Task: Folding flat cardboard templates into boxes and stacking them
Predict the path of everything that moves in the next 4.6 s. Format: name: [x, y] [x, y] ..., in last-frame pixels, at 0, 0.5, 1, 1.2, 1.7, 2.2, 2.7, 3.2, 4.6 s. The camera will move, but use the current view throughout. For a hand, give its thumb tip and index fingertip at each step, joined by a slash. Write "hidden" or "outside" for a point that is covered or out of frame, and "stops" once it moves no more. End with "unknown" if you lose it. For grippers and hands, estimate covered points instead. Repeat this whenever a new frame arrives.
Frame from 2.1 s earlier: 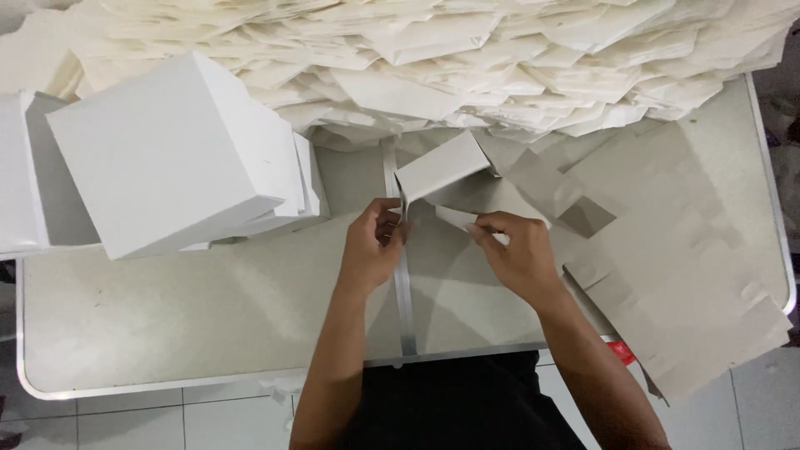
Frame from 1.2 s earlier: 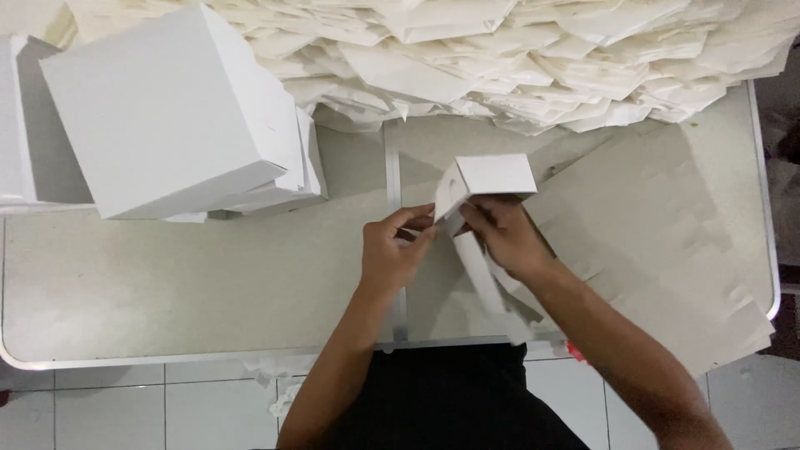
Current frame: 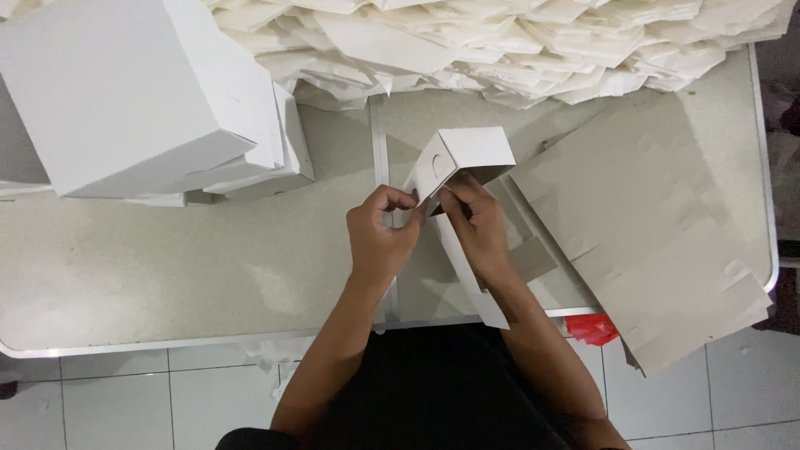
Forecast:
white cardboard box template with grey inside: [472, 206] [464, 205] [456, 200] [457, 200] [458, 200] [461, 195] [468, 203] [467, 205] [462, 207]
left hand: [423, 207]/[415, 206] [420, 205]/[411, 208] [421, 203]/[412, 213] [417, 203]/[413, 212] [423, 209]/[413, 211] [412, 196]/[401, 208] [418, 192]/[405, 203] [412, 189]/[405, 172] [415, 196]/[404, 203]
right hand: [446, 189]/[430, 189] [437, 186]/[427, 203] [431, 187]/[418, 192] [434, 187]/[422, 190] [434, 189]/[423, 195] [427, 183]/[421, 177] [433, 190]/[429, 180] [430, 188]/[419, 177] [434, 187]/[427, 181]

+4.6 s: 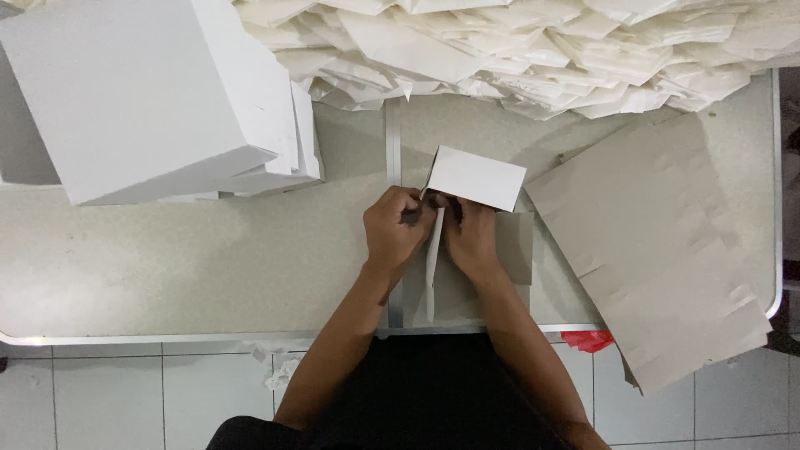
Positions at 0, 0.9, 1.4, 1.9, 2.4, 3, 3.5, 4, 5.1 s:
white cardboard box template with grey inside: [475, 219] [464, 225] [466, 184] [486, 175] [506, 175] [530, 145] [480, 189] [470, 196] [459, 219]
left hand: [428, 204]/[417, 211] [422, 193]/[415, 172] [419, 197]/[394, 154] [418, 184]/[402, 177] [447, 205]/[406, 195] [448, 264]/[439, 254] [446, 233]/[421, 182] [423, 196]/[413, 174] [448, 219]/[446, 212]
right hand: [447, 196]/[441, 189] [434, 314]/[429, 210] [494, 255]/[473, 235] [506, 265]/[536, 212] [472, 263]/[475, 277] [502, 180]/[586, 155] [544, 206]/[518, 162] [539, 214]/[537, 247] [474, 221]/[460, 212]

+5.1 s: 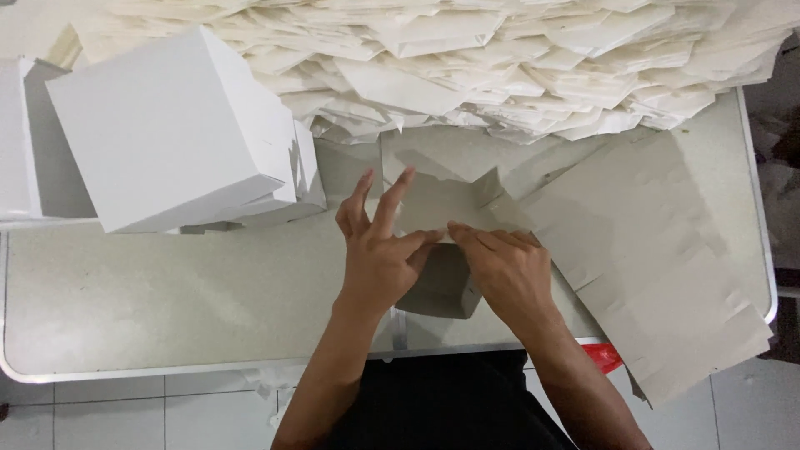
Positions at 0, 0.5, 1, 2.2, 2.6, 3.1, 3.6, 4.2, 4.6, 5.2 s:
white cardboard box template with grey inside: [452, 238] [453, 224] [454, 244] [455, 280] [454, 275] [472, 229] [463, 227] [479, 226] [470, 219] [477, 214]
left hand: [442, 238]/[439, 232] [446, 252]/[408, 187] [406, 226]/[374, 205] [402, 241]/[408, 206] [388, 219]/[405, 212] [387, 185]/[431, 210] [450, 228]/[451, 231] [462, 236]/[462, 243] [476, 240]/[472, 237] [468, 231]/[467, 219]
right hand: [466, 238]/[453, 231] [475, 226]/[475, 234] [491, 263]/[487, 268] [488, 222]/[478, 240] [496, 211]/[476, 221] [512, 235]/[487, 221] [497, 236]/[489, 216] [512, 220]/[496, 215] [481, 237]/[487, 221] [481, 223]/[487, 220]

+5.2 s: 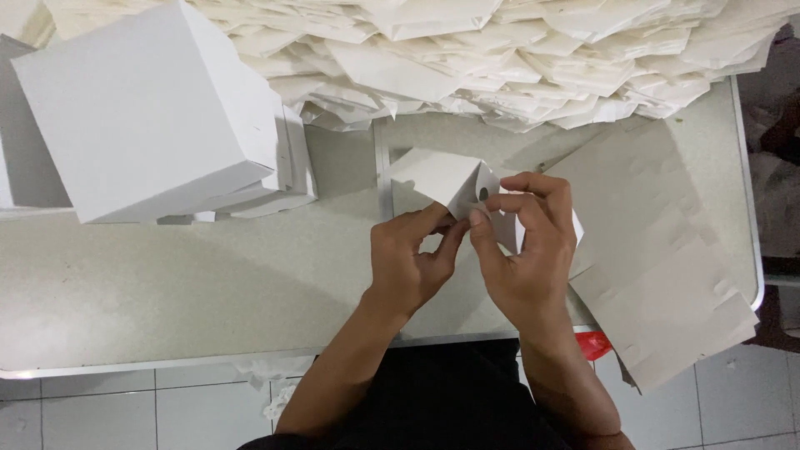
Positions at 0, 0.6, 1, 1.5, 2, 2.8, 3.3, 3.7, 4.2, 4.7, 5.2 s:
white cardboard box template with grey inside: [475, 202] [477, 202] [476, 200] [479, 200] [480, 193] [469, 183] [459, 189] [460, 193] [476, 237] [449, 245] [452, 247]
left hand: [465, 220]/[465, 207] [462, 216]/[467, 205] [466, 219]/[465, 205] [467, 217]/[468, 211] [477, 210]/[471, 203] [465, 233]/[473, 228] [450, 196]/[444, 186] [448, 204]/[446, 199] [373, 186]/[364, 177] [394, 198]/[391, 196] [419, 207]/[423, 204]
right hand: [479, 211]/[485, 208] [470, 207]/[477, 208] [475, 207]/[474, 209] [472, 208]/[471, 200] [493, 199]/[485, 198] [465, 219]/[474, 208] [457, 210]/[474, 200] [450, 220]/[505, 164] [557, 202]/[554, 153] [518, 191]/[557, 156] [473, 208]/[509, 168]

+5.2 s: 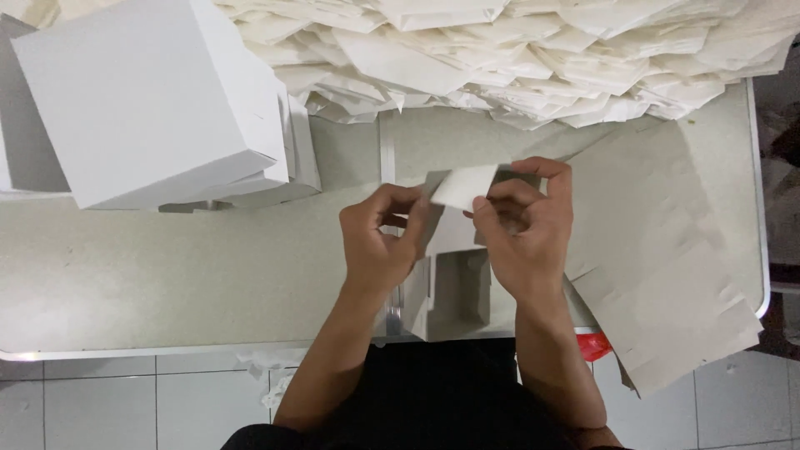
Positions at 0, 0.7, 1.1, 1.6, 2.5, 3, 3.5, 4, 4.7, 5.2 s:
white cardboard box template with grey inside: [455, 244] [475, 220] [477, 217] [473, 215] [475, 211] [473, 206] [476, 213] [478, 227] [473, 224] [471, 238]
left hand: [423, 202]/[427, 200] [438, 206]/[430, 194] [446, 207]/[433, 196] [446, 205]/[432, 197] [449, 203]/[433, 188] [453, 205]/[435, 192] [455, 209]/[437, 198] [455, 224]/[439, 213] [453, 227]/[438, 218] [447, 223]/[437, 228]
right hand: [478, 206]/[516, 165] [455, 213]/[456, 198] [452, 214]/[452, 199] [445, 213]/[450, 194] [447, 207]/[456, 195] [446, 205]/[455, 198] [448, 214]/[455, 209] [450, 228]/[459, 231] [442, 236]/[452, 226] [436, 240]/[446, 227]

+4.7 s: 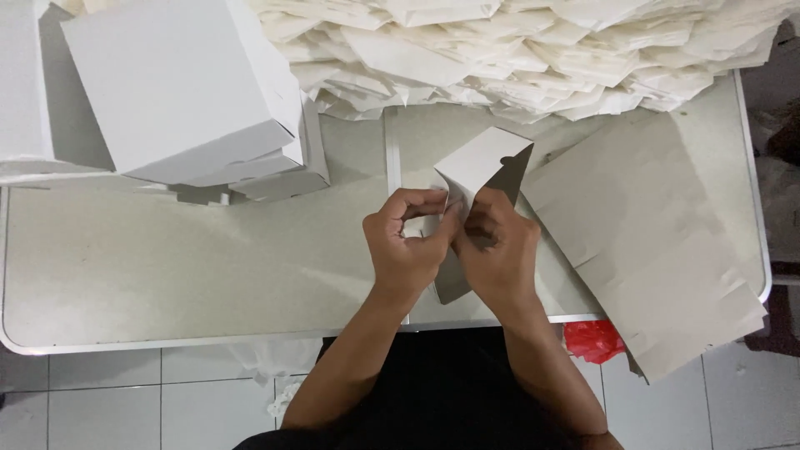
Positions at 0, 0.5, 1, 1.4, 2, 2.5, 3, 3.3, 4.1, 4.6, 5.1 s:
white cardboard box template with grey inside: [479, 202] [478, 216] [479, 216] [480, 203] [476, 190] [481, 188] [472, 217] [476, 218] [489, 207] [505, 191] [515, 194]
left hand: [460, 206]/[445, 197] [454, 203]/[445, 207] [444, 207]/[434, 210] [449, 195]/[438, 205] [454, 188]/[439, 191] [455, 178]/[441, 180] [449, 186]/[447, 172] [450, 183]/[428, 165] [447, 180]/[442, 178] [440, 177]/[446, 180] [432, 175]/[435, 179]
right hand: [450, 215]/[459, 205] [443, 220]/[453, 207] [455, 203]/[450, 202] [463, 203]/[464, 197] [460, 199]/[461, 192] [458, 190]/[458, 179] [459, 184]/[460, 175] [456, 174]/[457, 167] [460, 173]/[459, 171] [457, 167]/[460, 167] [447, 180]/[453, 185]

